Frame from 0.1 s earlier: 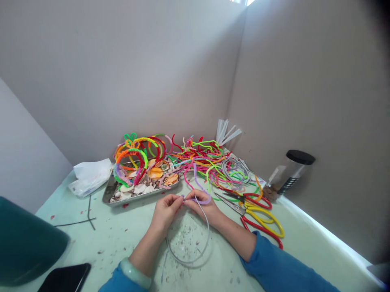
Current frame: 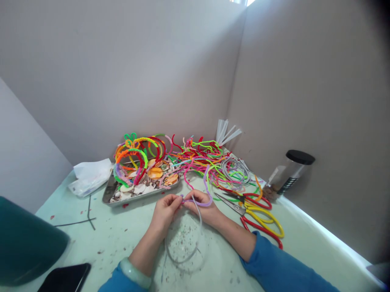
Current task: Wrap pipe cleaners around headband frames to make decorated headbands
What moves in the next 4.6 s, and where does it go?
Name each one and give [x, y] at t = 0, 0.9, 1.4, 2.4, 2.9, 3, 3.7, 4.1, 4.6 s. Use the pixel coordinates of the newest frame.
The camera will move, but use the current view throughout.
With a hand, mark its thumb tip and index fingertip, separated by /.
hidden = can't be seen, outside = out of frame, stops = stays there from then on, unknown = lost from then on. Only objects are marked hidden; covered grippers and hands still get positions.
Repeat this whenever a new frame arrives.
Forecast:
thin grey headband frame: [184, 261] [185, 269] [186, 272] [188, 268] [187, 270] [187, 270] [187, 269] [187, 270] [183, 270]
light purple pipe cleaner: [207, 185] [168, 190] [169, 188] [164, 190] [165, 189] stops
left hand: [185, 195]/[182, 204] [189, 204]/[187, 213] [190, 207]/[190, 213] [185, 200]/[183, 208] [185, 202]/[184, 209] [185, 202]/[184, 209] [185, 200]/[183, 210] stops

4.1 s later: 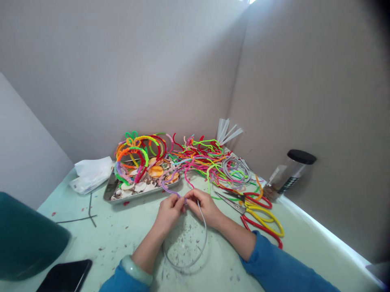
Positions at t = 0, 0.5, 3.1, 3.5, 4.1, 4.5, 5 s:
thin grey headband frame: [188, 267] [183, 267] [175, 210] [186, 252] [190, 259] [192, 258] [191, 265]
left hand: [186, 198]/[183, 208] [185, 197]/[182, 208] [140, 166]/[154, 165] [183, 197]/[183, 195] [184, 200]/[188, 198] [184, 198]/[183, 200] [186, 198]/[185, 206]

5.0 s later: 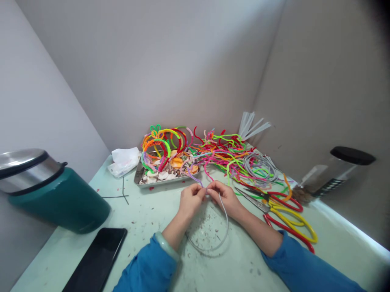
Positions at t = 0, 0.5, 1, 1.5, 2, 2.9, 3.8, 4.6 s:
thin grey headband frame: [211, 250] [211, 258] [215, 245] [216, 245] [216, 245] [216, 247] [208, 240] [208, 241]
light purple pipe cleaner: [190, 173] [190, 173] [191, 172] [188, 173] [191, 171] [192, 172] [192, 170] [217, 171]
left hand: [206, 189]/[205, 196] [208, 192]/[203, 197] [205, 189]/[204, 192] [204, 190]/[207, 190] [203, 189]/[205, 189] [205, 190]/[208, 190] [202, 183]/[203, 185] [207, 187]/[207, 190]

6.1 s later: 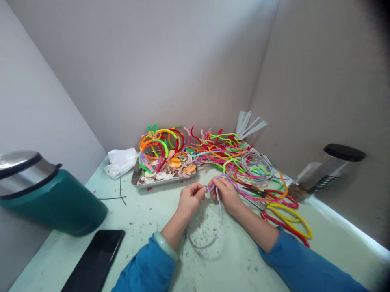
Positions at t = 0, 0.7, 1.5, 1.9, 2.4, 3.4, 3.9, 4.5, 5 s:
thin grey headband frame: [207, 246] [194, 230] [204, 239] [217, 243] [219, 240] [203, 234] [206, 236] [212, 251] [212, 257]
light purple pipe cleaner: [224, 177] [220, 171] [222, 172] [219, 170] [220, 171] [221, 174] [218, 183] [211, 168] [210, 172]
left hand: [207, 188]/[206, 195] [201, 181]/[197, 189] [207, 185]/[205, 190] [208, 187]/[207, 188] [206, 186]/[203, 187] [206, 186]/[202, 190] [208, 189]/[207, 193] [214, 193]/[213, 201] [212, 191]/[210, 200]
right hand: [213, 178]/[210, 187] [217, 176]/[213, 172] [207, 186]/[208, 188] [208, 184]/[212, 189] [208, 185]/[211, 191] [206, 188]/[206, 191] [206, 189]/[205, 188] [207, 186]/[209, 192] [208, 184]/[210, 192]

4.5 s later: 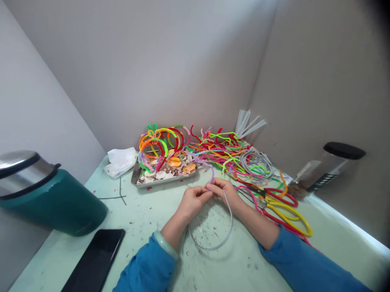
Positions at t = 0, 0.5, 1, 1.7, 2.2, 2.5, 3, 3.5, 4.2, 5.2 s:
thin grey headband frame: [212, 249] [212, 255] [215, 252] [218, 242] [214, 239] [210, 237] [210, 237] [210, 235] [214, 234] [214, 240]
light purple pipe cleaner: [211, 167] [210, 171] [211, 171] [212, 172] [212, 173] [213, 173] [214, 173] [214, 174] [219, 176] [213, 171]
left hand: [214, 192]/[213, 200] [212, 190]/[210, 199] [210, 187]/[206, 195] [208, 186]/[207, 187] [204, 183]/[203, 187] [204, 182]/[203, 188] [205, 184]/[205, 189] [205, 183]/[204, 192] [204, 183]/[203, 193] [208, 188]/[207, 195]

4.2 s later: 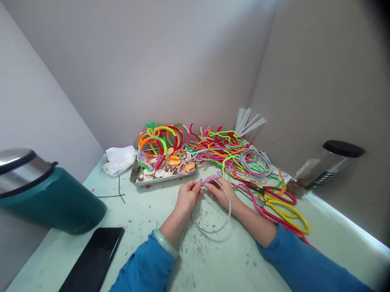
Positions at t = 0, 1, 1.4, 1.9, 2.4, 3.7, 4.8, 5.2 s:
thin grey headband frame: [213, 232] [213, 238] [198, 233] [196, 235] [204, 241] [212, 244] [207, 243] [216, 241]
light purple pipe cleaner: [218, 174] [213, 169] [211, 170] [207, 169] [199, 170] stops
left hand: [203, 181]/[202, 191] [207, 186]/[207, 194] [207, 185]/[204, 194] [207, 188]/[203, 197] [209, 192]/[207, 197] [207, 183]/[203, 196] stops

